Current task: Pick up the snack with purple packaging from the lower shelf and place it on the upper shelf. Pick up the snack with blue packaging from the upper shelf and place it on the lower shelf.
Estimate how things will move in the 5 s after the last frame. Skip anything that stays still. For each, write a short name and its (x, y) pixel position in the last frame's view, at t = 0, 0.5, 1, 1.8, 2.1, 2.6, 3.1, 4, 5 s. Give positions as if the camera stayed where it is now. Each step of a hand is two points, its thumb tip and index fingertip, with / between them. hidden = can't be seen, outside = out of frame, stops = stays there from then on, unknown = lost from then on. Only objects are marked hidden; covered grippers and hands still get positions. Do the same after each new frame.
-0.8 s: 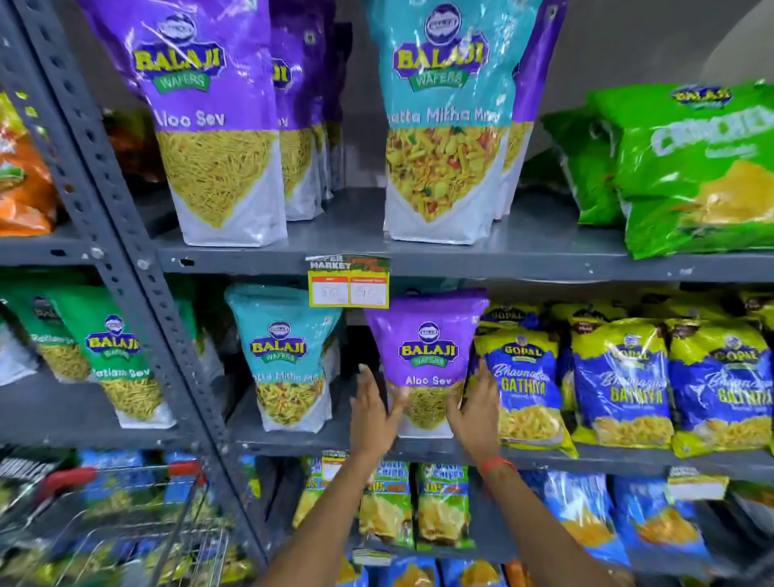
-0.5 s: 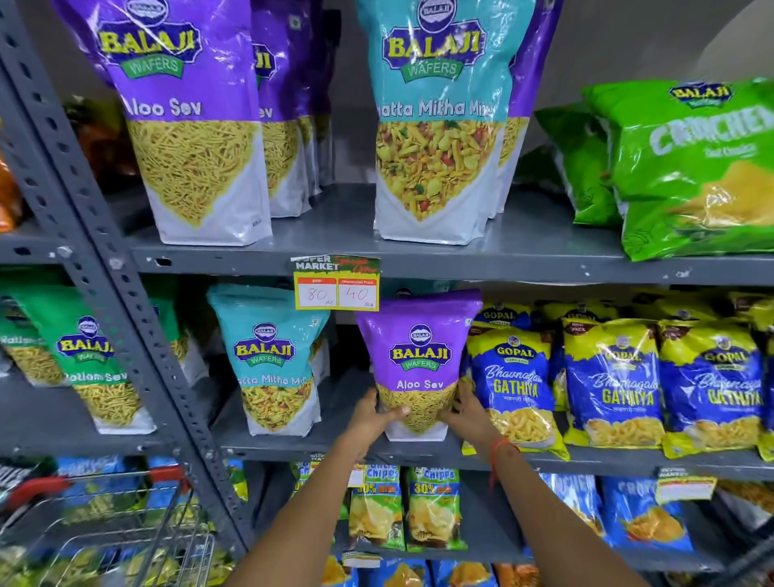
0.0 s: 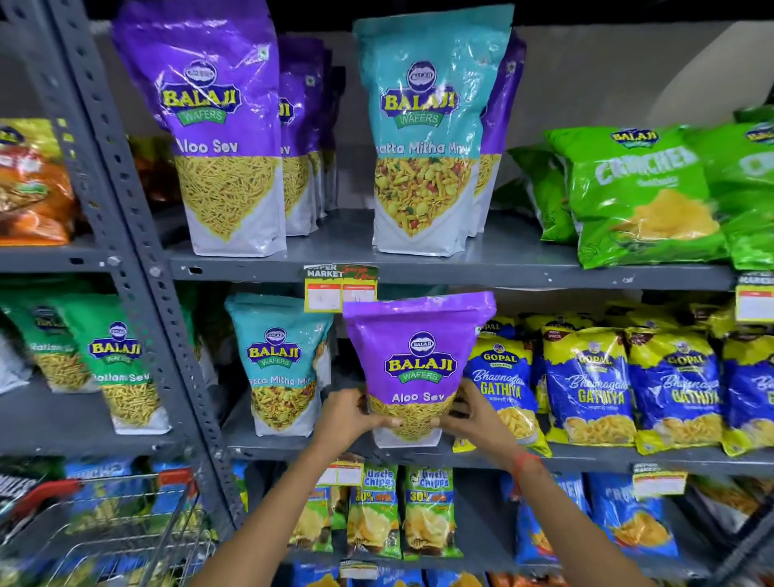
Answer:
purple Balaji Aloo Sev pouch: (417, 373) (454, 240) (537, 144) stops
teal-blue Balaji Khatta Mitha Mix pouch: (428, 136) (428, 136) (428, 136) (428, 136) (421, 151) (377, 142) (385, 184) (401, 375) (400, 370)
left hand: (404, 419)/(376, 414) (439, 320)/(413, 294) (526, 188)/(475, 210) (438, 189)/(365, 164) (416, 208)/(399, 199) (385, 197)/(358, 203) (368, 260)/(362, 258) (386, 426)/(376, 396) (390, 411)/(368, 416)
right hand: (429, 421)/(442, 384) (490, 323)/(496, 284) (560, 205)/(565, 171) (464, 209)/(474, 168) (438, 218)/(458, 187) (407, 205)/(429, 177) (410, 242)/(426, 205) (410, 418)/(426, 381) (432, 369)/(451, 356)

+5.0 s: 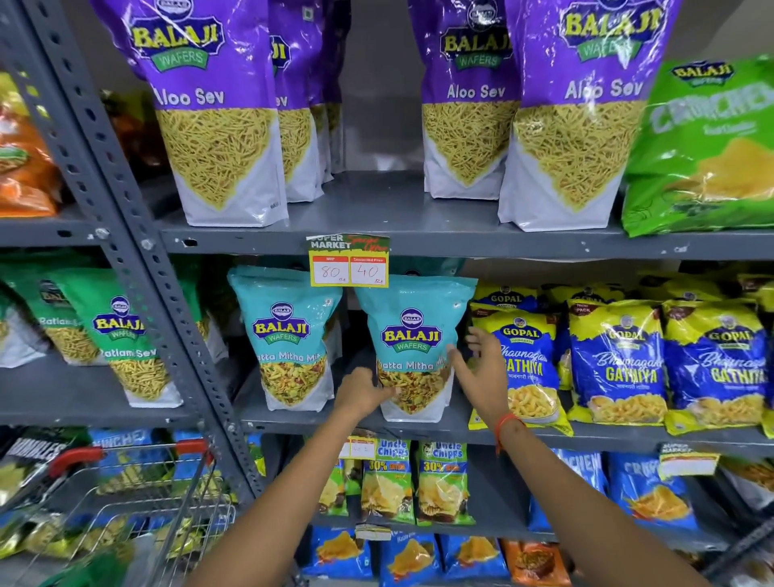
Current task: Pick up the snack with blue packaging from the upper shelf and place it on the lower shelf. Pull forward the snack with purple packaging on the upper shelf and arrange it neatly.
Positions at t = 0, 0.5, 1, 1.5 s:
purple Balaji Aloo Sev pouch: (580, 91) (580, 91) (578, 94) (502, 95)
left hand: (403, 390)/(380, 394) (492, 192)/(477, 177) (540, 160)/(522, 166) (465, 179)/(462, 180)
right hand: (448, 347)/(469, 332) (561, 141)/(557, 140) (590, 134)/(634, 134) (512, 168)/(544, 147)

